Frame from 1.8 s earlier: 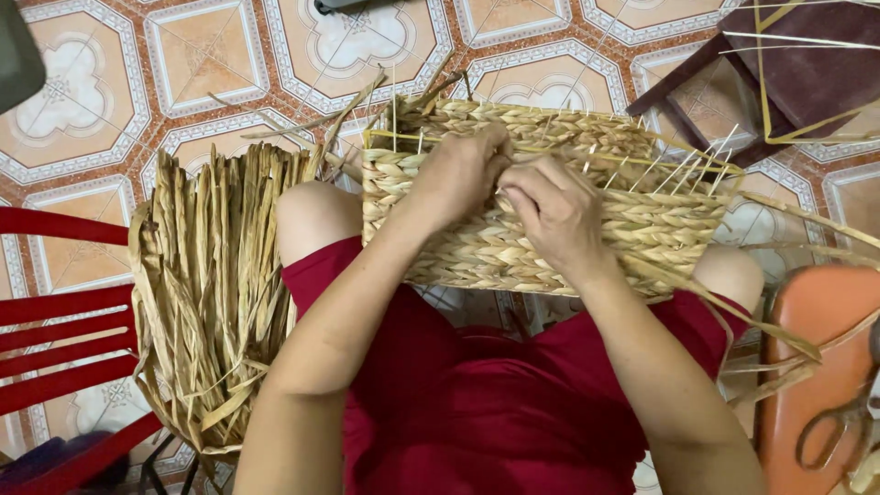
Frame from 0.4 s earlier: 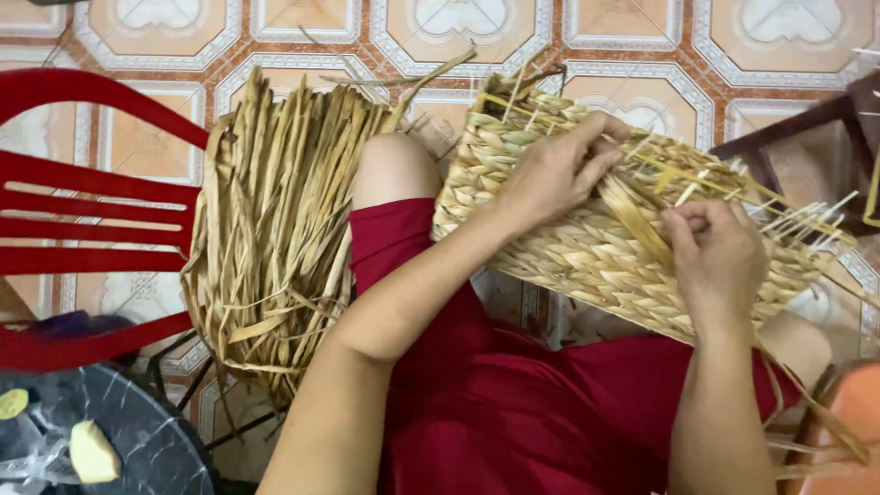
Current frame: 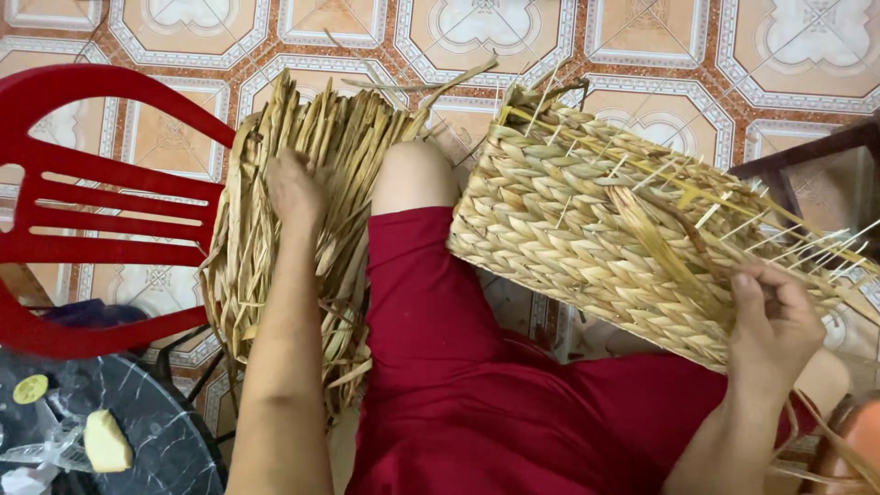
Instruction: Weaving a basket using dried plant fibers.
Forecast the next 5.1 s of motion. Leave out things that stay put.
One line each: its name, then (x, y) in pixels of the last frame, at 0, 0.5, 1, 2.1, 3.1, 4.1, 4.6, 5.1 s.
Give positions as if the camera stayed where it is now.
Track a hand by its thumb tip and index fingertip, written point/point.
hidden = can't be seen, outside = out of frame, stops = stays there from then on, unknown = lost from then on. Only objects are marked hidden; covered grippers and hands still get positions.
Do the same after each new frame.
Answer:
woven rectangular basket: (639, 227) (649, 230) (662, 235) (667, 239) (663, 237) (657, 238) stops
long dried fiber strand: (681, 272) (663, 252) (743, 311) (743, 311) (818, 302) outside (844, 227) (870, 264)
long dried fiber strand: hidden hidden hidden hidden (783, 372) (820, 339) (785, 348) (655, 323)
left hand: (328, 165)/(308, 156) (300, 168)/(299, 165) (306, 158)/(310, 154) (572, 198)/(581, 183) (618, 205)/(622, 197) (647, 203)/(636, 189) (640, 188)/(635, 180) (640, 197)/(641, 190)
right hand: (740, 279)/(739, 270) (679, 260)/(678, 252) (568, 237)/(566, 219) unknown

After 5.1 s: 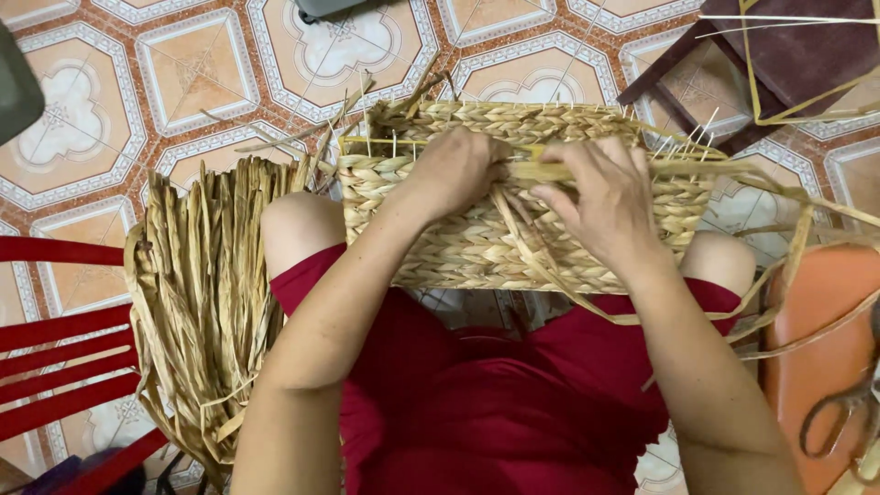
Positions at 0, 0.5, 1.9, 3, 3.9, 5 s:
woven rectangular basket: (523, 203) (527, 205) (521, 208) (506, 207) (512, 209) (498, 208)
long dried fiber strand: (687, 168) (690, 179) (632, 103) (597, 185) (614, 131) (560, 178)
long dried fiber strand: (564, 282) (571, 280) hidden (607, 205) (605, 203) (633, 223)
left hand: (501, 172)/(501, 165) (503, 173)/(503, 154) (529, 192)/(513, 175) (508, 185)/(504, 174) (507, 183)/(500, 171) (548, 221)/(570, 200)
right hand: (537, 186)/(554, 156) (540, 190)/(558, 172) (540, 179)/(534, 167) (560, 138)/(550, 137) (664, 100)/(670, 101) (581, 171)/(568, 171)

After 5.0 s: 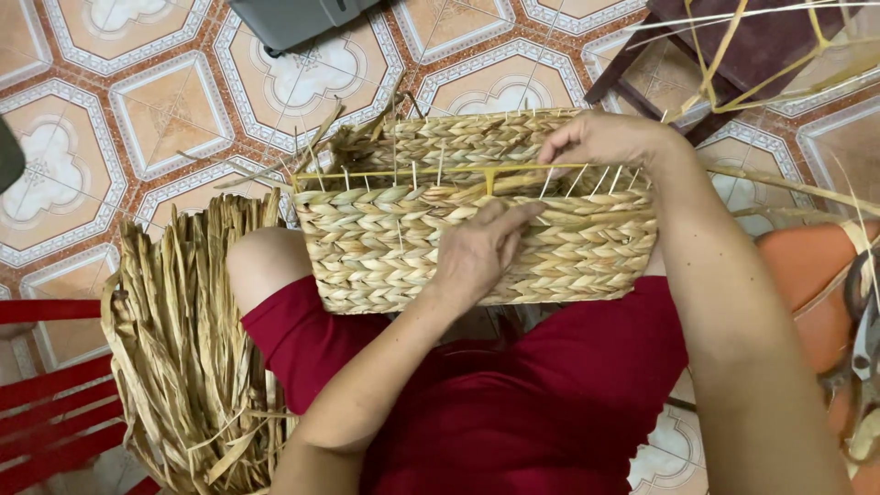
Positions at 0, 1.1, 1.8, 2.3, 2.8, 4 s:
long dried fiber strand: (529, 179) (464, 142) (561, 295) (623, 242) (619, 242) (639, 265)
long dried fiber strand: (598, 217) (543, 226) (512, 330) (521, 359) (565, 335) (655, 190)
left hand: (517, 223)/(535, 201) (407, 161)/(416, 153) outside/(758, 481) (464, 225)/(473, 194) (483, 212)/(512, 178) (486, 175)/(482, 163)
right hand: (550, 170)/(538, 171) (569, 255)/(573, 237) (539, 348)/(535, 298) (654, 247)/(620, 230) (640, 407)/(605, 359) (516, 174)/(518, 173)

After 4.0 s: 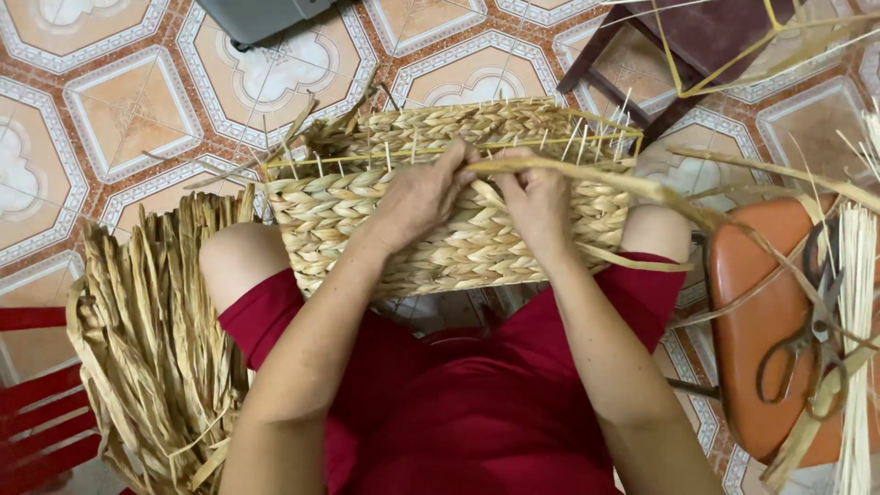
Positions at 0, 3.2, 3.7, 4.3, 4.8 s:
long dried fiber strand: (619, 258) (589, 238) (598, 245) (581, 240) (596, 160)
long dried fiber strand: (633, 186) (813, 156) (707, 166) (665, 164) (615, 182)
left hand: (474, 173)/(469, 162) (493, 152)/(491, 151) (501, 150)/(501, 142) (499, 150)/(494, 143) (519, 173)/(514, 168)

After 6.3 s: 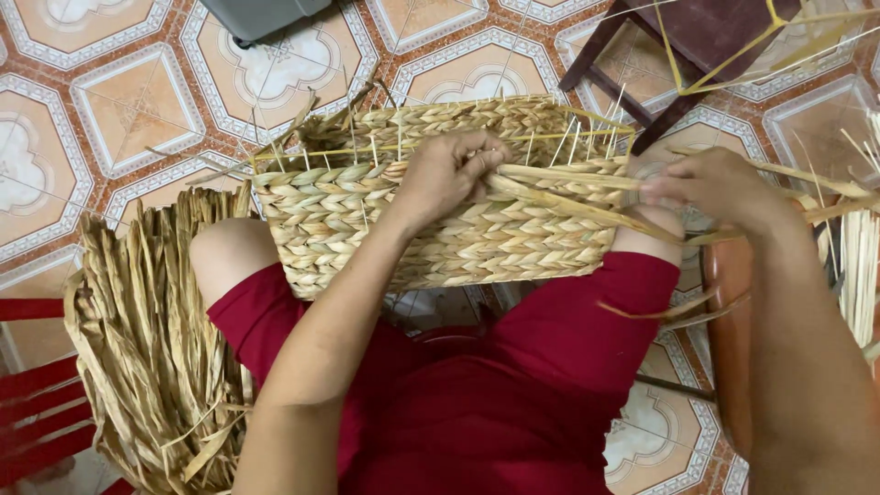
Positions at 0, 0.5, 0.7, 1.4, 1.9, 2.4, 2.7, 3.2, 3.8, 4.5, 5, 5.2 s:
woven rectangular basket: (443, 199) (448, 200) (443, 202) (442, 201) (439, 206) (429, 198) stops
long dried fiber strand: (591, 209) (572, 217) (603, 201) (631, 108) (634, 114) (643, 115) (603, 140) (588, 193) (586, 204) (607, 128) (566, 164) (586, 165)
long dried fiber strand: (605, 180) (647, 166) (602, 178) (602, 176) (579, 177) (532, 172) (589, 188) (623, 178) (587, 172) (574, 176) (565, 179) (585, 183)
left hand: (502, 157)/(506, 160) (508, 159)/(507, 150) (510, 173)/(507, 161) (505, 163)/(493, 158) (503, 163)/(496, 153) (500, 151)/(509, 148) (526, 168)/(523, 160) (516, 159)/(518, 154) (516, 149)/(512, 150) (522, 162)/(512, 156) (532, 158)/(539, 152) (549, 163)/(553, 165)
right hand: (650, 184)/(653, 196) (588, 245)/(599, 216) (635, 231)/(622, 213) unknown

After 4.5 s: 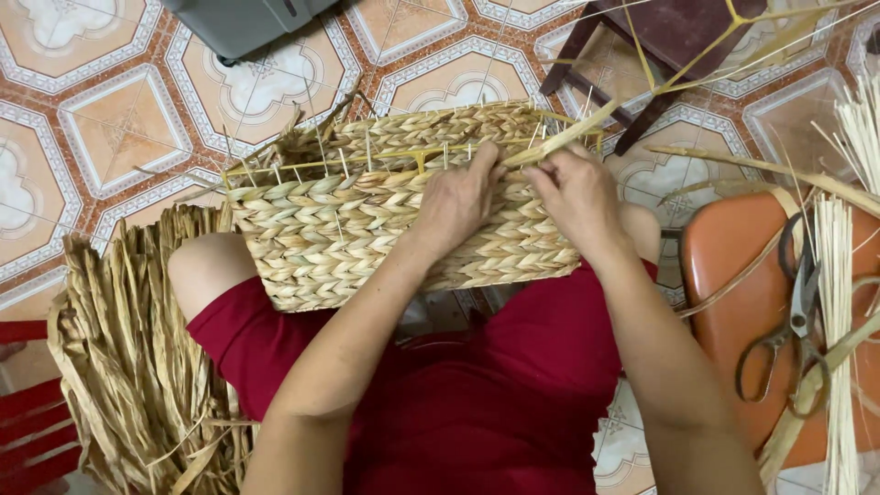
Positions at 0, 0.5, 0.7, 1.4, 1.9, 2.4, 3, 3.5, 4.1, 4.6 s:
long dried fiber strand: (584, 128) (546, 166) (565, 166) (557, 188) (588, 189) (570, 144) (570, 163) (568, 189) (559, 190) (609, 99)
long dried fiber strand: (554, 177) (546, 181) (565, 184) (650, 161) (581, 166) hidden hidden (582, 166) (563, 166) (567, 168)
left hand: (501, 165)/(492, 159) (512, 161)/(519, 155) (528, 165)/(532, 167) (495, 152)/(494, 139) (521, 152)/(518, 154) (521, 169)/(511, 165) (523, 159)/(534, 153) (536, 151)/(542, 164) (534, 151)/(530, 143) (541, 152)/(531, 154)
right hand: (529, 172)/(538, 169) (563, 182)/(566, 155) (583, 182)/(590, 166) (758, 166)/(763, 157) (616, 200)/(626, 189) (555, 176)/(549, 161) (590, 173)/(601, 148) (614, 176)/(622, 173) (578, 202)/(588, 189) (586, 165)/(587, 158)

